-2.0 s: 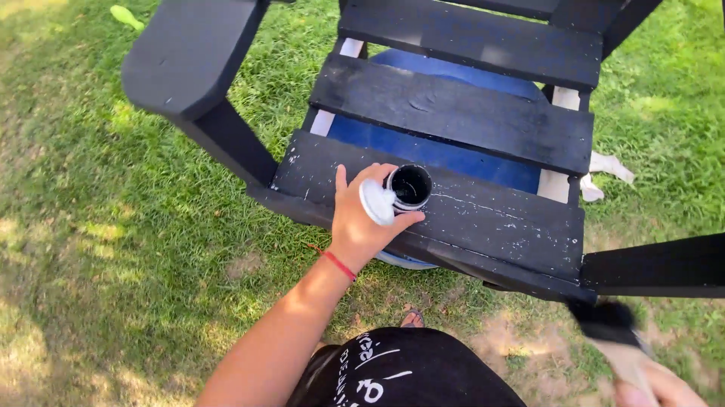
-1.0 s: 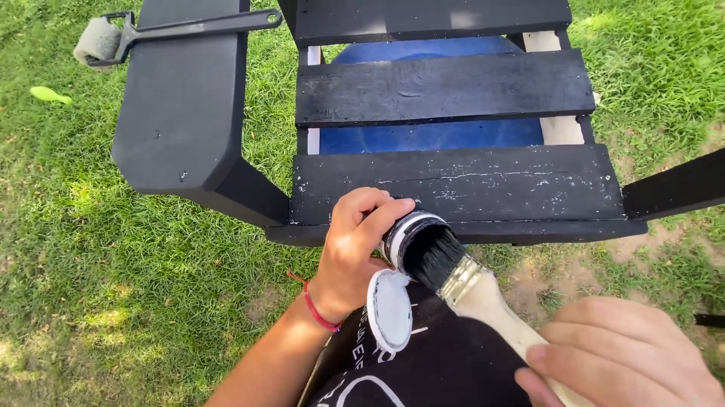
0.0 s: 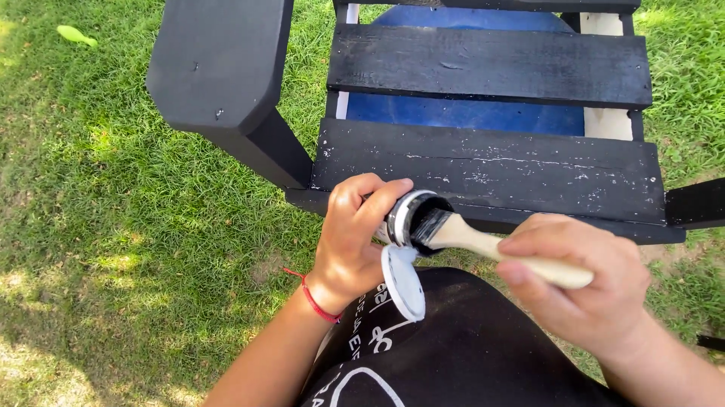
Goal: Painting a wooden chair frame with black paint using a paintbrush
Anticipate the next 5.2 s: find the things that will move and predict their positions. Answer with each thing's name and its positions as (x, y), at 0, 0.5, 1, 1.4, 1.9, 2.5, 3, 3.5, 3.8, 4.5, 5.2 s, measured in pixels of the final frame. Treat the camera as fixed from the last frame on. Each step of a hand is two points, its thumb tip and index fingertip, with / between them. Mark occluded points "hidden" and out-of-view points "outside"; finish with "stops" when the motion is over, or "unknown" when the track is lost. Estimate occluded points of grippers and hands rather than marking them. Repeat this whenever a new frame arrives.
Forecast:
small black paint jar with white flip lid: (412, 219) (401, 189) (316, 285) (301, 305) (294, 313) (294, 317) (295, 320) (288, 326) (283, 329) stops
paintbrush with pale wooden handle: (485, 244) (491, 164) (390, 133) (366, 137) (359, 146) (341, 147) (343, 169) (330, 168) (338, 156) (325, 180) (349, 142)
left hand: (421, 244)/(407, 185) (423, 223)/(392, 167) (350, 298)/(302, 260) (338, 314)/(284, 278) (328, 321)/(278, 290) (328, 325)/(278, 293) (328, 331)/(277, 297) (322, 337)/(272, 304) (316, 339)/(266, 305) stops
right hand: (502, 263)/(508, 250) (555, 141)/(544, 166) (414, 132)/(407, 132) (392, 135)/(384, 140) (393, 135)/(380, 146) (361, 131)/(355, 144) (354, 162)/(350, 166) (344, 152)/(334, 164) (346, 123)/(338, 142) (326, 173)/(328, 179) (360, 125)/(351, 137)

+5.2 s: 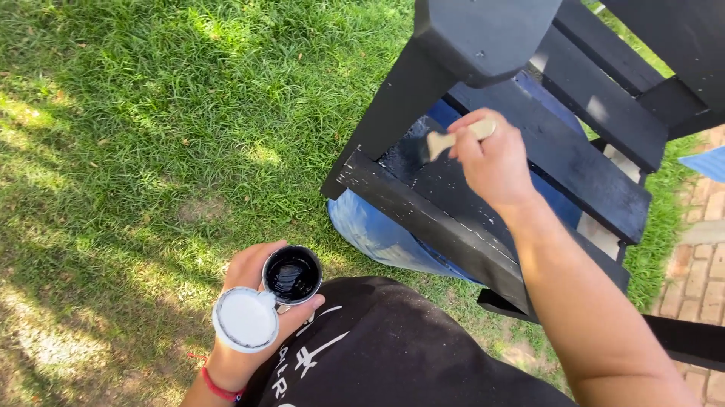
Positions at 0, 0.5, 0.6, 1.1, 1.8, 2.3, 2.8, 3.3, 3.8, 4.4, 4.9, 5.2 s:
small black paint jar with white flip lid: (291, 276) (297, 274) (298, 272) (303, 269) (325, 266) (396, 265) (526, 294) (558, 299) (540, 295) (555, 309) stops
paintbrush with pale wooden handle: (447, 140) (473, 120) (454, 110) (451, 117) (467, 135) (714, 261) outside outside outside outside outside (608, 385)
left hand: (319, 299)/(283, 245) (324, 299)/(291, 243) (324, 297)/(294, 244) (330, 294)/(296, 237) (350, 294)/(323, 237) (407, 297)/(405, 240) (518, 308)/(542, 261) (556, 325)/(566, 266) (534, 305)/(549, 266) (540, 301)/(552, 280) (537, 315)/(557, 290) (537, 317)/(559, 292)
right hand: (469, 132)/(451, 137) (488, 107)/(489, 118) (470, 100)/(465, 106) (460, 105)/(457, 112) (478, 126)/(476, 135) outside outside outside outside outside outside outside/(607, 368)

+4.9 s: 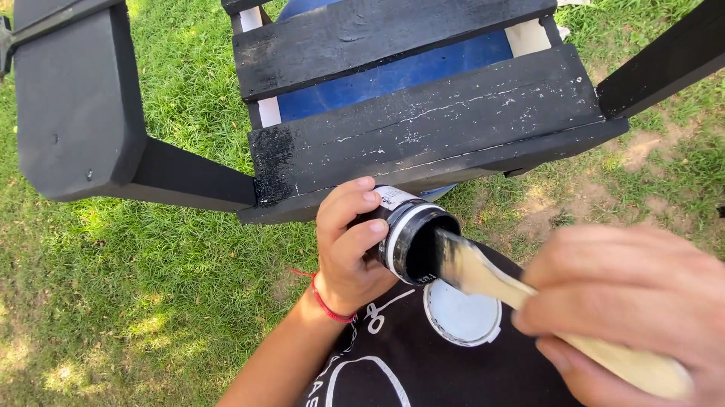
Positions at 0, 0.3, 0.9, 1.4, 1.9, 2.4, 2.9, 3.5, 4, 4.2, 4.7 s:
small black paint jar with white flip lid: (411, 234) (412, 233) (396, 203) (394, 175) (369, 231) (348, 256) (306, 297) (303, 303) (296, 311) (296, 314) (300, 318)
paintbrush with pale wooden handle: (515, 294) (464, 280) (500, 200) (563, 101) (568, 77) (415, 74) (339, 115) (286, 91) (269, 106) (308, 98) (302, 118)
left hand: (416, 239)/(379, 227) (415, 241)/(382, 226) (421, 214)/(369, 185) (409, 187)/(370, 157) (402, 254)/(350, 210) (381, 273)/(323, 232) (345, 308)/(280, 280) (341, 315)/(278, 289) (334, 320)/(272, 299) (334, 322)/(272, 299) (339, 324)/(276, 302)
right hand: (525, 335)/(515, 322) (473, 318)/(447, 269) (536, 191)/(499, 183) (644, 88)/(588, 87) (607, 62)/(575, 71) (445, 52)/(428, 58) (361, 92)/(344, 102) (283, 60)/(284, 75) (269, 84)/(273, 91) (303, 74)/(311, 83) (288, 107)/(315, 107)

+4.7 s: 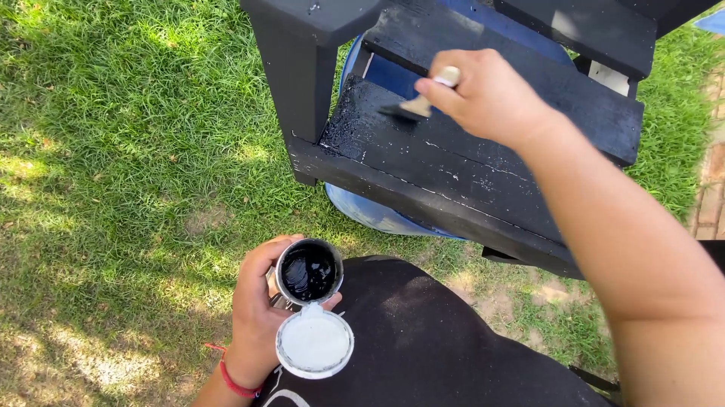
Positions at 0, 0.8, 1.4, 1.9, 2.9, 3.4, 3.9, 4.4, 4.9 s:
small black paint jar with white flip lid: (306, 274) (305, 278) (312, 270) (328, 271) (308, 283) (289, 285) (275, 283) (274, 271) (274, 269)
paintbrush with pale wooden handle: (424, 99) (487, 120) (651, 128) (549, 140) (519, 139) (520, 148) (492, 118) (496, 107) (481, 116)
left hand: (338, 301)/(292, 244) (336, 308)/(292, 249) (341, 305)/(304, 241) (353, 306)/(321, 240) (336, 321)/(297, 253) (319, 314)/(284, 259) (302, 307)/(266, 252) (298, 297)/(262, 239) (298, 295)/(264, 241)
right hand: (421, 81)/(444, 100) (482, 116)/(482, 132) (641, 135)/(659, 124) (548, 146)/(540, 132) (514, 146)/(516, 139) (517, 156)/(523, 148) (501, 132)/(489, 122) (492, 110)/(492, 105) (482, 121)/(476, 116)

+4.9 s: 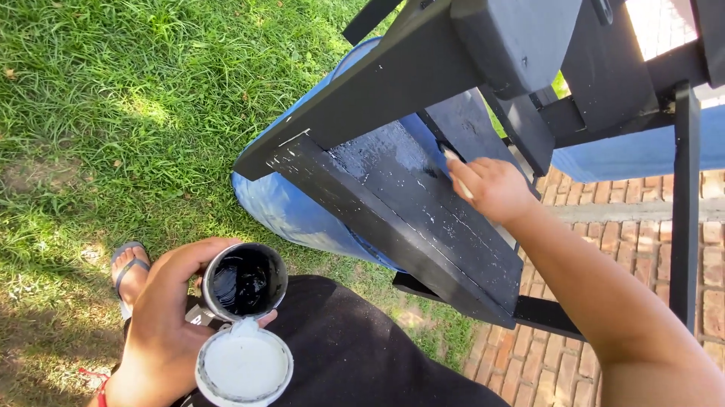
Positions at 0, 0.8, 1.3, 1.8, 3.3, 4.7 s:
small black paint jar with white flip lid: (242, 284) (194, 298) (223, 299) (285, 302) (486, 289) (487, 251)
paintbrush with pale wooden handle: (457, 170) (450, 145) (478, 129) (475, 176) (539, 398) (576, 318)
left hand: (268, 320)/(235, 246) (227, 331)/(183, 259) (254, 332)/(216, 261) (311, 340)/(282, 267) (483, 298)/(496, 257) (490, 281)/(482, 219)
right hand: (455, 174)/(454, 169) (449, 147)/(448, 141) (477, 134)/(471, 129) (489, 169)/(469, 182) outside (616, 328)/(579, 322)

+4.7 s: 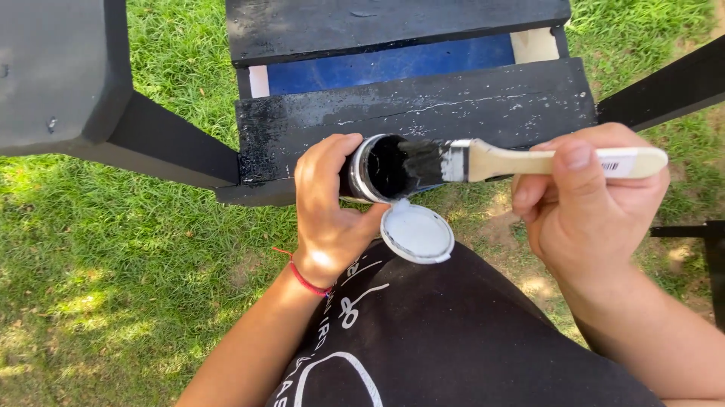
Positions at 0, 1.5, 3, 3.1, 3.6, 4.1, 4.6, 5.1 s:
small black paint jar with white flip lid: (378, 170) (317, 239) (321, 248) (320, 248) (313, 259) (294, 277) (291, 283) (292, 286)
paintbrush with pale wooden handle: (521, 163) (496, 60) (552, 74) (569, 66) (366, 95) (447, 70) (459, 86) (342, 86)
left hand: (395, 199)/(356, 142) (347, 259)/(299, 216) (349, 269)/(304, 220) (348, 270)/(302, 221) (343, 277)/(292, 233) (328, 291)/(276, 255) (325, 294)/(266, 262) (327, 298)/(268, 264)
right hand: (571, 141)/(543, 156) (519, 44)/(498, 47) (555, 59)/(551, 84) (588, 61)/(581, 76) (359, 77)/(385, 114) (440, 47)/(455, 61) (457, 84)/(463, 93) (346, 81)/(342, 91)

